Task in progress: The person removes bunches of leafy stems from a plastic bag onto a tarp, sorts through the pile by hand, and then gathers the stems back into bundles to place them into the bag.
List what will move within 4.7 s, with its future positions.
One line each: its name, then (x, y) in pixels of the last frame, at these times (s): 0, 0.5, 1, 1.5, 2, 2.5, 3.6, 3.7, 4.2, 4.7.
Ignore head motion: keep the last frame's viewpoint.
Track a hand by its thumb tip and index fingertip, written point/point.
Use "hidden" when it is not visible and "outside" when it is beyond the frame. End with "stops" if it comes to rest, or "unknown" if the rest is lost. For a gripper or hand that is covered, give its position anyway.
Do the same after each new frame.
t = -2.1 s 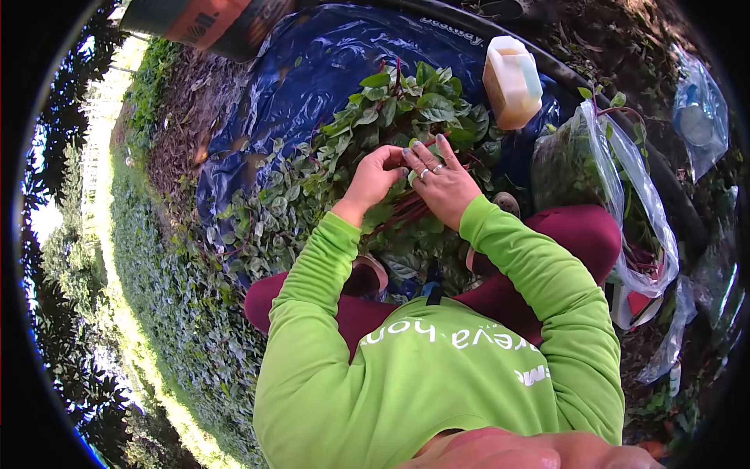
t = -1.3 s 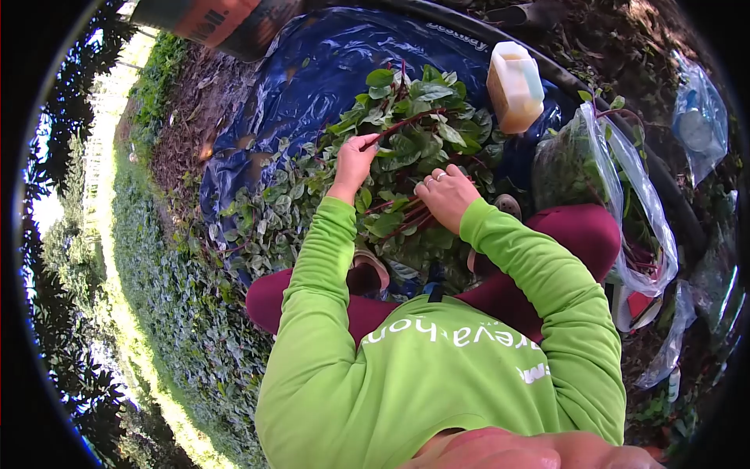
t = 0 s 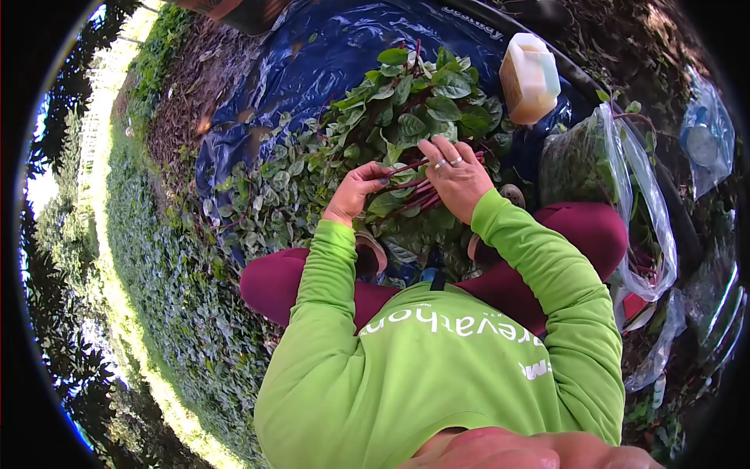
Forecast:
bunch of red-stemmed leafy greens: (429, 197) (429, 210) (430, 205) (427, 208) (427, 212) (432, 205) (435, 210) (436, 208) (427, 220) (430, 220)
left hand: (386, 181)/(389, 170) (389, 174)/(391, 170) (386, 133)/(390, 120) (392, 144)/(388, 145) (411, 124)/(405, 116) (415, 183)/(422, 177) (423, 181)/(416, 170) (419, 181)/(413, 169) (326, 156)/(289, 162) (453, 188)/(450, 187)
right hand: (436, 179)/(434, 170) (439, 200)/(435, 192) (440, 197)/(437, 191) (438, 196)/(429, 189) (439, 198)/(433, 190) (438, 189)/(428, 176) (429, 227)/(421, 216) (429, 230)/(422, 221) (429, 236)/(425, 230) (432, 235)/(429, 230)

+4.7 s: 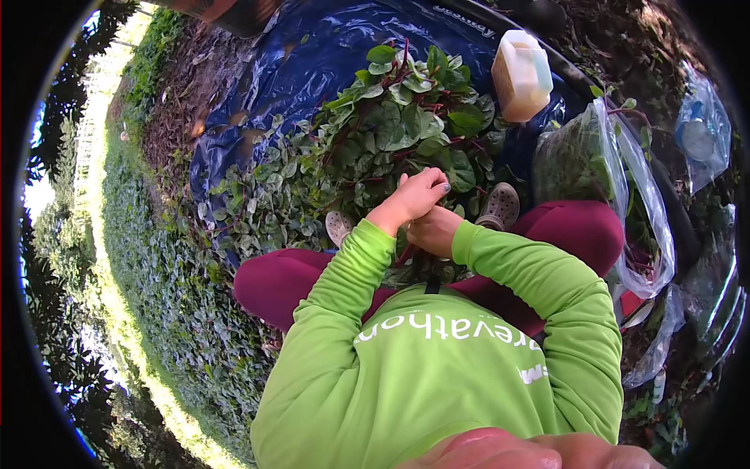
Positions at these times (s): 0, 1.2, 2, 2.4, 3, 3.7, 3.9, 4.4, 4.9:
bunch of red-stemmed leafy greens: (422, 220) (417, 217) (415, 209) (416, 221) (418, 221) (409, 205) (409, 201) (411, 219) (407, 233)
left hand: (445, 187)/(442, 186) (364, 117)/(360, 112) (403, 182)/(404, 181) (310, 161)/(316, 163) (367, 108)/(365, 105) (374, 162)/(382, 153) (384, 183)/(393, 176) (373, 170)/(371, 171) (399, 196)/(415, 193)
right hand: (424, 235)/(422, 230) (427, 217)/(427, 211) (425, 195)/(418, 182) (426, 216)/(423, 210) (423, 213)/(420, 207) (422, 190)/(415, 170) (425, 189)/(417, 171) (424, 207)/(418, 199) (417, 222)/(409, 213)

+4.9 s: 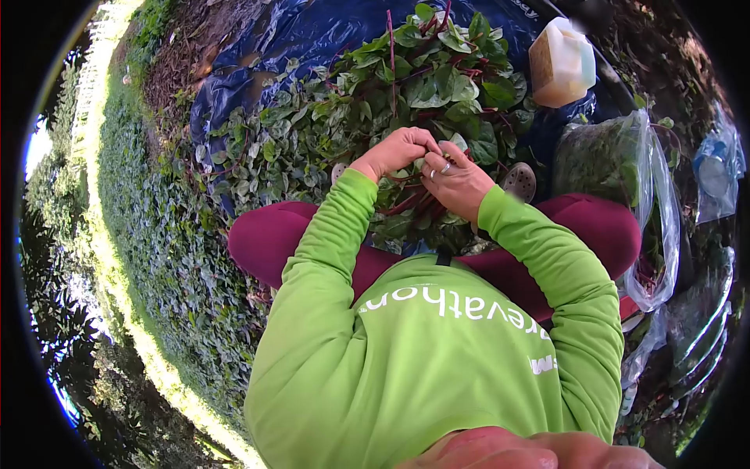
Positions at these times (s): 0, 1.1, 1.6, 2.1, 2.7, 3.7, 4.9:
bunch of red-stemmed leafy greens: (427, 197) (428, 192) (425, 195) (429, 195) (431, 195) (434, 193) (442, 182)
left hand: (423, 157)/(440, 157) (404, 172)/(399, 168) (392, 160)/(382, 158) (393, 177)/(399, 173) (395, 180)/(399, 176) (364, 87)/(361, 73) (448, 181)/(440, 162)
right hand: (441, 188)/(433, 177) (447, 179)/(442, 172) (444, 184)/(439, 177) (445, 184)/(441, 178) (446, 186)/(444, 181) (446, 184)/(446, 181) (460, 180)/(447, 154)

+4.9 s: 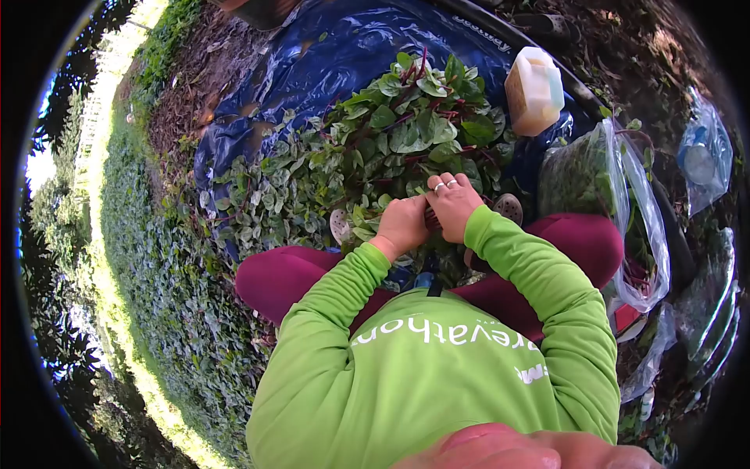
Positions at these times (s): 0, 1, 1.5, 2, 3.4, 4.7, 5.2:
bunch of red-stemmed leafy greens: (429, 219) (423, 205) (415, 210) (419, 213) stops
left hand: (434, 218)/(426, 202) (394, 72)/(398, 67) (409, 162)/(412, 173) (397, 125)/(399, 118) (368, 122)/(364, 109) (377, 89)/(378, 84) (376, 96)/(378, 88)
right hand: (445, 216)/(431, 193) (439, 197)/(435, 191) (431, 197)/(427, 185) (435, 203)/(432, 195) (431, 208)/(424, 199) (438, 210)/(435, 202) (437, 212)/(433, 204)

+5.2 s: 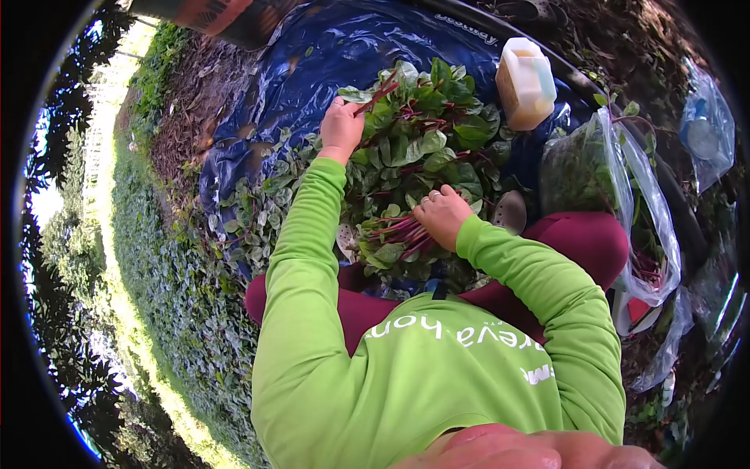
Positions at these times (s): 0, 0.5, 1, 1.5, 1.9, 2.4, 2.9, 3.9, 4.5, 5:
bunch of red-stemmed leafy greens: (416, 231) (414, 236) (415, 233) (414, 231) (415, 229) (408, 239) (405, 235) (598, 146) (623, 197) (627, 207)
clear plastic bag of greens: (608, 195) (608, 195) (608, 195) (608, 195) (608, 195) (608, 195) (608, 195) (608, 195) (593, 203) (597, 214)
left hand: (361, 111)/(363, 103) (346, 127)/(343, 115) (403, 201)/(411, 207) (374, 153)/(373, 157) (361, 139)/(361, 130) (350, 140)/(348, 138) (396, 220)/(397, 202) (556, 103)/(555, 106) (565, 140)/(577, 134) (593, 107)/(591, 115)
right hand: (434, 223)/(429, 215) (432, 228)/(427, 220) (427, 224)/(419, 210) (436, 228)/(428, 216) (439, 225)/(431, 214) (432, 231)/(425, 221) (431, 237)/(429, 227) (654, 262)/(653, 207) (659, 222)/(663, 195) (653, 276)/(654, 242)

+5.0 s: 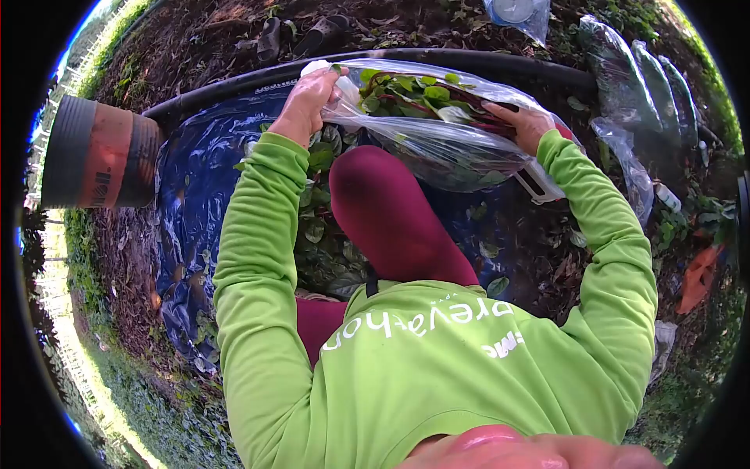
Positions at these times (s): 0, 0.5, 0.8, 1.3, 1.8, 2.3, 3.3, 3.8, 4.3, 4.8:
bunch of red-stemmed leafy greens: (434, 102) (452, 119) (434, 113) (413, 104) (413, 104) hidden hidden hidden hidden hidden
clear plastic bag of greens: (443, 131) (435, 135) (421, 126) (438, 115) (432, 106) stops
leafy red stem: hidden hidden hidden hidden (309, 179) (305, 184) (304, 216) (305, 223) (305, 223) (312, 223)
left hand: (340, 70)/(347, 75) (431, 91)/(441, 80) (514, 133)/(523, 126) (518, 143)/(522, 126) (454, 152)/(458, 160) (254, 209)/(253, 204) (298, 225)/(291, 215) (295, 234)/(294, 225) (303, 227)/(301, 224) (310, 231)/(308, 225)
right hand: (517, 124)/(489, 102) (506, 155)/(480, 117) (541, 117)/(556, 108) (535, 85)/(533, 88) (474, 63)/(475, 45) (307, 175)/(303, 168) (312, 215)/(305, 214) (318, 219)/(308, 214) (312, 218)/(307, 216) (316, 224)/(312, 219)

